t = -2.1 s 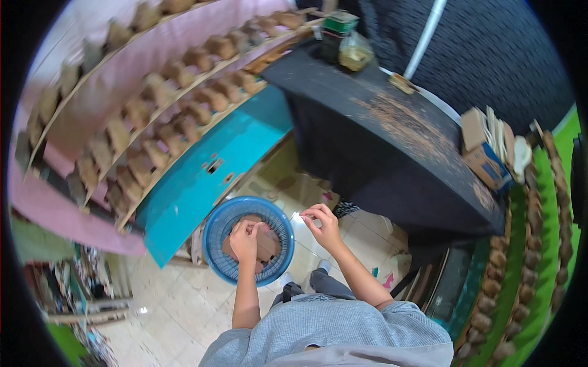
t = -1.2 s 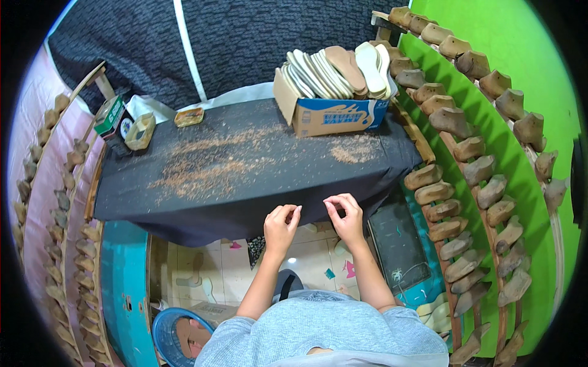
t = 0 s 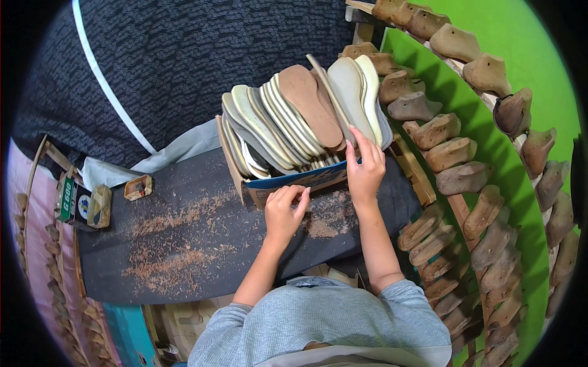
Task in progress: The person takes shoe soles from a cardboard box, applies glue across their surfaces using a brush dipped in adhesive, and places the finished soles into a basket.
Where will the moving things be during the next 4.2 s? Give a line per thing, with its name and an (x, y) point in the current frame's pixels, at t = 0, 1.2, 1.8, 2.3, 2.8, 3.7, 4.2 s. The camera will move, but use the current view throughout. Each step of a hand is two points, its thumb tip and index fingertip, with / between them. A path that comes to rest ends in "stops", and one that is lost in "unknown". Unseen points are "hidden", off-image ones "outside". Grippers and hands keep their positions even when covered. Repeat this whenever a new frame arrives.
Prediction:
pink insole with red lettering: (333, 101) (136, 250) (125, 247) (121, 240) (128, 238) (122, 233) (128, 230)
glue brush with red-tipped handle: (141, 189) (141, 189) (141, 189) (136, 190) (103, 210) (100, 227) (101, 224)
left hand: (305, 191)/(302, 193) (132, 250)/(145, 238) (118, 253)/(133, 243) (113, 250)/(129, 238) (112, 254)/(131, 232) (106, 251)/(127, 226) (111, 247)/(132, 224)
right hand: (349, 145)/(357, 127) (179, 270)/(168, 268) (150, 202)/(143, 190) (140, 192)/(137, 185) (116, 212)/(105, 206) (114, 233)/(101, 229) (116, 232)/(103, 227)

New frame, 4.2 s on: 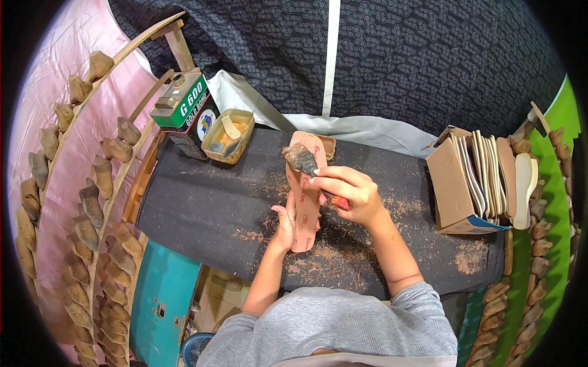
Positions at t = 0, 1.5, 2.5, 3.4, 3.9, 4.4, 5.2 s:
pink insole with red lettering: (305, 193) (265, 164) (248, 157) (247, 162) (244, 161) (247, 166) (253, 167)
glue brush with red-tipped handle: (317, 178) (304, 218) (311, 227) (320, 229) (327, 227) (333, 214) (338, 211)
left hand: (269, 203)/(304, 185) (228, 186)/(261, 159) (234, 167)/(268, 157) (235, 174)/(270, 163) (235, 178)/(268, 161) (234, 176)/(267, 162) (236, 172)/(270, 162)
right hand: (323, 197)/(315, 184) (307, 234)/(300, 220) (311, 242)/(307, 228) (322, 242)/(317, 230) (330, 239)/(325, 227) (335, 227)/(331, 217) (343, 224)/(339, 213)

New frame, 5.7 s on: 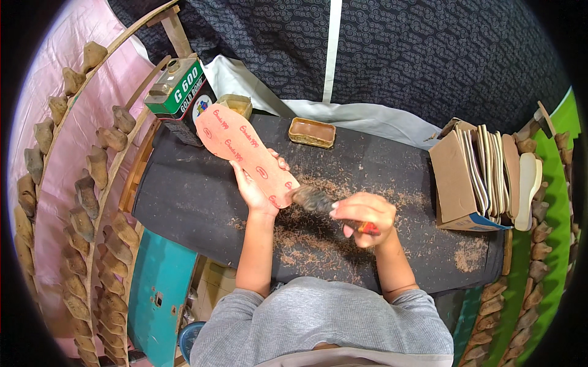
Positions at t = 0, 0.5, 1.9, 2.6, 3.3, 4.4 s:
pink insole with red lettering: (247, 154) (252, 152) (258, 157) (263, 155) (272, 162) (258, 156)
glue brush with red-tipped handle: (334, 210) (319, 220) (319, 222) (328, 227) (339, 225) (333, 215)
left hand: (229, 161)/(265, 148) (231, 160)/(268, 147) (241, 162)/(274, 152) (245, 161)/(283, 153) (255, 165)/(290, 158) (241, 165)/(276, 155)
right hand: (336, 225)/(333, 213) (327, 235)/(322, 222) (321, 238)/(318, 224) (330, 242)/(328, 228) (341, 237)/(339, 226) (335, 223)/(333, 215)

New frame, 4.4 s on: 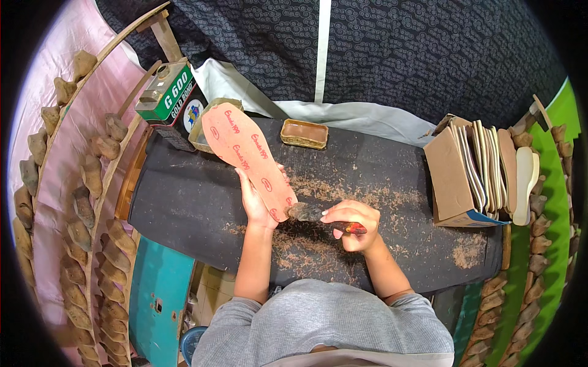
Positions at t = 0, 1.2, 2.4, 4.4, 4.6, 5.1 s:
pink insole with red lettering: (250, 161) (253, 164) (246, 164) (278, 183) (273, 183) (268, 179)
glue brush with red-tipped handle: (326, 218) (332, 214) (323, 225) (303, 141) (307, 162) (310, 171)
left hand: (233, 170)/(268, 159) (239, 171)/(272, 161) (230, 173)/(261, 157) (248, 185)/(295, 178) (246, 183)/(292, 177) (243, 179)/(285, 168)
right hand: (329, 226)/(327, 218) (334, 221)/(332, 214) (329, 235)/(325, 223) (304, 151)/(307, 139) (313, 168)/(308, 157) (312, 185)/(309, 173)

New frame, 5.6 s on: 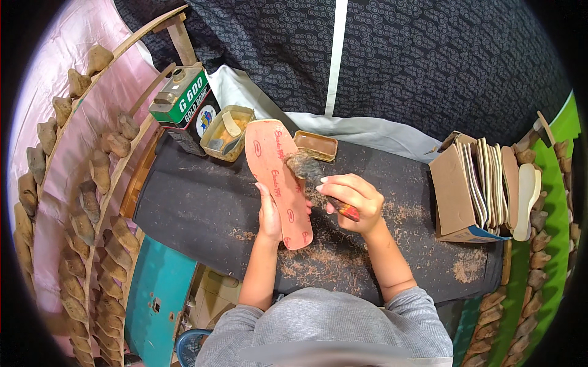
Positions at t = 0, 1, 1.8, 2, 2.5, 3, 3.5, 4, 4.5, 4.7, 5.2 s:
pink insole with red lettering: (280, 183) (266, 174) (284, 171) (289, 174) (286, 175) (302, 189) (307, 194) (312, 195) (286, 188) (292, 190) (259, 180)
glue brush with red-tipped handle: (322, 187) (321, 227) (341, 207) (328, 212) (331, 233) (355, 164) (352, 197) (349, 170) (320, 216) (339, 170) (309, 236)
left hand: (252, 183)/(296, 175) (236, 171)/(273, 154) (255, 163)/(291, 149) (259, 166)/(295, 151) (255, 173)/(295, 159) (274, 183)/(309, 176) (283, 188)/(316, 182) (286, 187)/(317, 184) (258, 182)/(299, 177) (264, 182)/(301, 172) (233, 177)/(267, 160)
right hand: (325, 201)/(323, 189) (324, 236)/(321, 225) (341, 220)/(341, 208) (327, 225)/(327, 213) (331, 244)/(328, 233) (352, 174)/(356, 162) (350, 204)/(351, 193) (348, 177)/(351, 167) (319, 227)/(319, 214) (339, 182)/(337, 170) (315, 245)/(310, 236)

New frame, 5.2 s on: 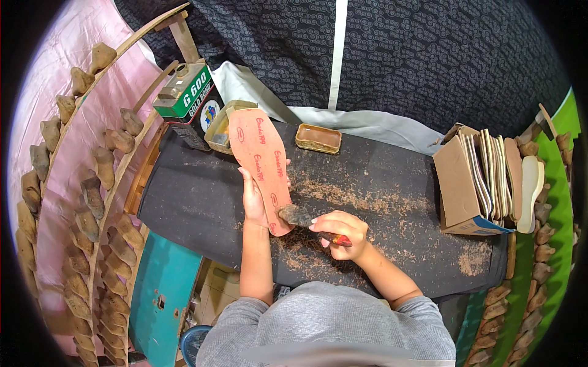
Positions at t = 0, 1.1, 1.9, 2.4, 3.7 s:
pink insole with red lettering: (264, 171) (260, 163) (253, 158) (252, 154) (253, 194)
glue brush with red-tipped handle: (314, 226) (316, 219) (336, 220) (325, 222) (331, 138)
left hand: (238, 168)/(271, 151) (233, 163)/(262, 143) (225, 162)/(253, 138) (225, 159)/(253, 135) (226, 196)/(256, 175)
right hand: (320, 234)/(315, 225) (321, 236)/(316, 224) (336, 233)/(335, 220) (330, 237)/(326, 227) (333, 142)/(328, 134)

